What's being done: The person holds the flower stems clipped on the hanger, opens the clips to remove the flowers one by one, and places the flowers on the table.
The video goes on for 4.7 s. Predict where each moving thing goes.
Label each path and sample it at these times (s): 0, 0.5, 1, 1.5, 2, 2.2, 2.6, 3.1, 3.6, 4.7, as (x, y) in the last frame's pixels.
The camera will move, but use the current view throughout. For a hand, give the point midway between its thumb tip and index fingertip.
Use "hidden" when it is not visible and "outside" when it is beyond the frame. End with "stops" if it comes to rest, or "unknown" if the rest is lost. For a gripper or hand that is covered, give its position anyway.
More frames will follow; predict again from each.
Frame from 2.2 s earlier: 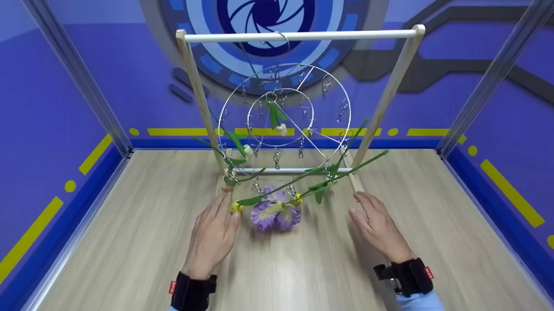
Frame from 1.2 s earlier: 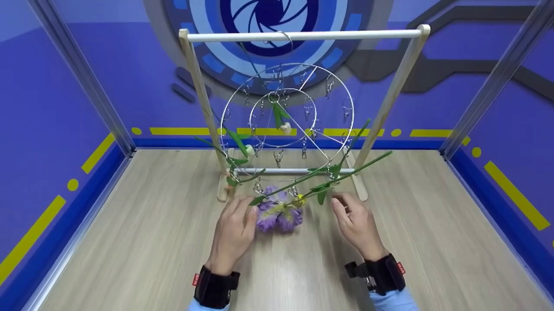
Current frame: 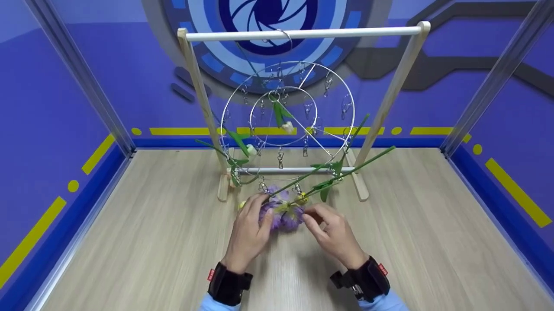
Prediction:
yellow tulip with green stem: (287, 187) (290, 190) (294, 195) (296, 194) stops
left hand: (273, 205) (278, 204) (282, 206) (284, 206) (285, 206) (286, 204) stops
right hand: (306, 218) (293, 213) (295, 210) (295, 208) (295, 210) stops

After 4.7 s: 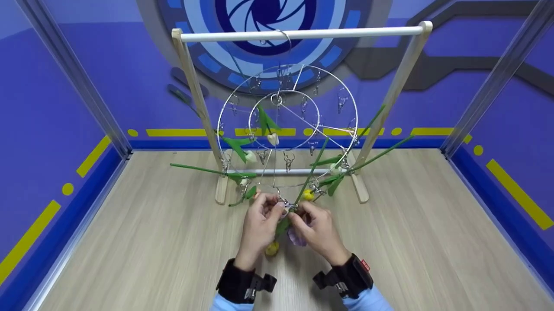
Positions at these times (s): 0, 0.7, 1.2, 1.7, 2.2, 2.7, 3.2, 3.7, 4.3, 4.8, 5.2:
yellow tulip with green stem: (298, 200) (299, 201) (300, 201) (303, 201) (304, 201) (304, 201) (305, 201) (306, 201) (310, 200) (315, 201) (318, 203)
left hand: (286, 205) (284, 206) (283, 205) (281, 205) (279, 203) (275, 198) (273, 196) (267, 196) (275, 201) (292, 208) (299, 211)
right hand: (295, 219) (295, 219) (296, 218) (300, 217) (300, 216) (301, 216) (302, 214) (305, 213) (310, 212) (315, 211) (318, 212)

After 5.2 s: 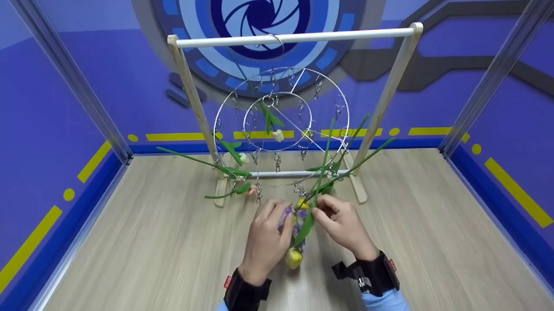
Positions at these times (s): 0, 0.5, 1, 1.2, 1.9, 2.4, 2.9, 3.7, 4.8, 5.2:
yellow tulip with green stem: (315, 204) (316, 205) (317, 207) (319, 206) (335, 203) (347, 204) (366, 202) (371, 200) (389, 198) (391, 197)
left hand: (296, 212) (299, 212) (306, 214) (307, 214) (311, 216) (315, 219) (318, 220) (328, 223) (350, 221) (355, 222)
right hand: (315, 213) (318, 213) (320, 220) (323, 221) (336, 220) (346, 217) (363, 213) (370, 209) (389, 203) (392, 201)

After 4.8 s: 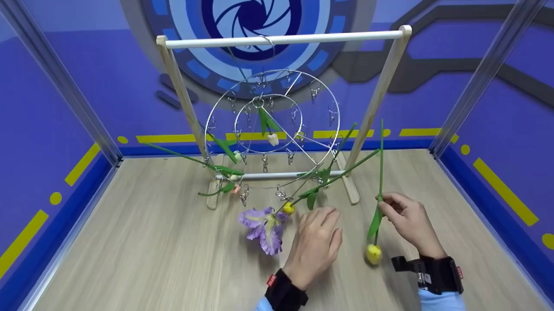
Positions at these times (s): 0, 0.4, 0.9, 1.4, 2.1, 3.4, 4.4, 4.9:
yellow tulip with green stem: (380, 199) (383, 198) (387, 200) (385, 202) (383, 209) (379, 212) (368, 213) (368, 214)
right hand: (380, 204) (384, 201) (387, 200) (385, 198) (383, 205) (382, 203) (369, 223) (371, 241)

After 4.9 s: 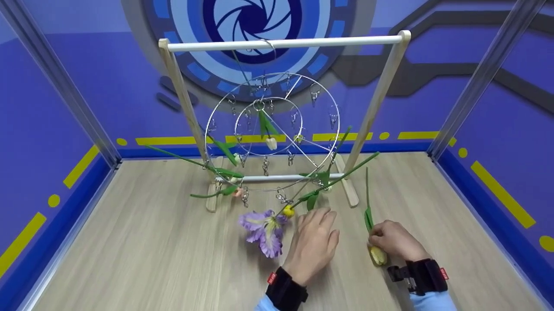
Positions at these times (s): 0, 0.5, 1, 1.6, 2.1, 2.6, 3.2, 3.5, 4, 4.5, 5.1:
yellow tulip with green stem: (369, 217) (380, 217) (382, 212) stops
purple iris flower: (269, 226) (269, 226) (269, 226) (269, 226) (269, 226) (269, 226) (269, 226) (293, 235) (299, 238) (305, 236) (299, 233)
left hand: (339, 224) (337, 227) (319, 226) (299, 217) (288, 213) (281, 209) (288, 214) (291, 216) (299, 216) (295, 206) (294, 204)
right hand: (371, 243) (393, 242) (385, 231) (353, 216) (325, 215) (306, 217) (296, 215) stops

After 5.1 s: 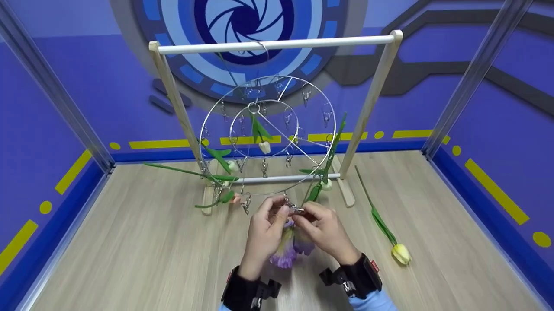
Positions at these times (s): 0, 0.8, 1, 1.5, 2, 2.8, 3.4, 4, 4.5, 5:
purple iris flower: (293, 238) (293, 239) (294, 239) (295, 239) (297, 239) (303, 238) (306, 236) (309, 235) (314, 234) (316, 233)
right hand: (295, 218) (296, 223) (298, 225) (300, 225) (300, 225) (303, 225) (305, 224) (308, 223) (310, 221) (314, 220)

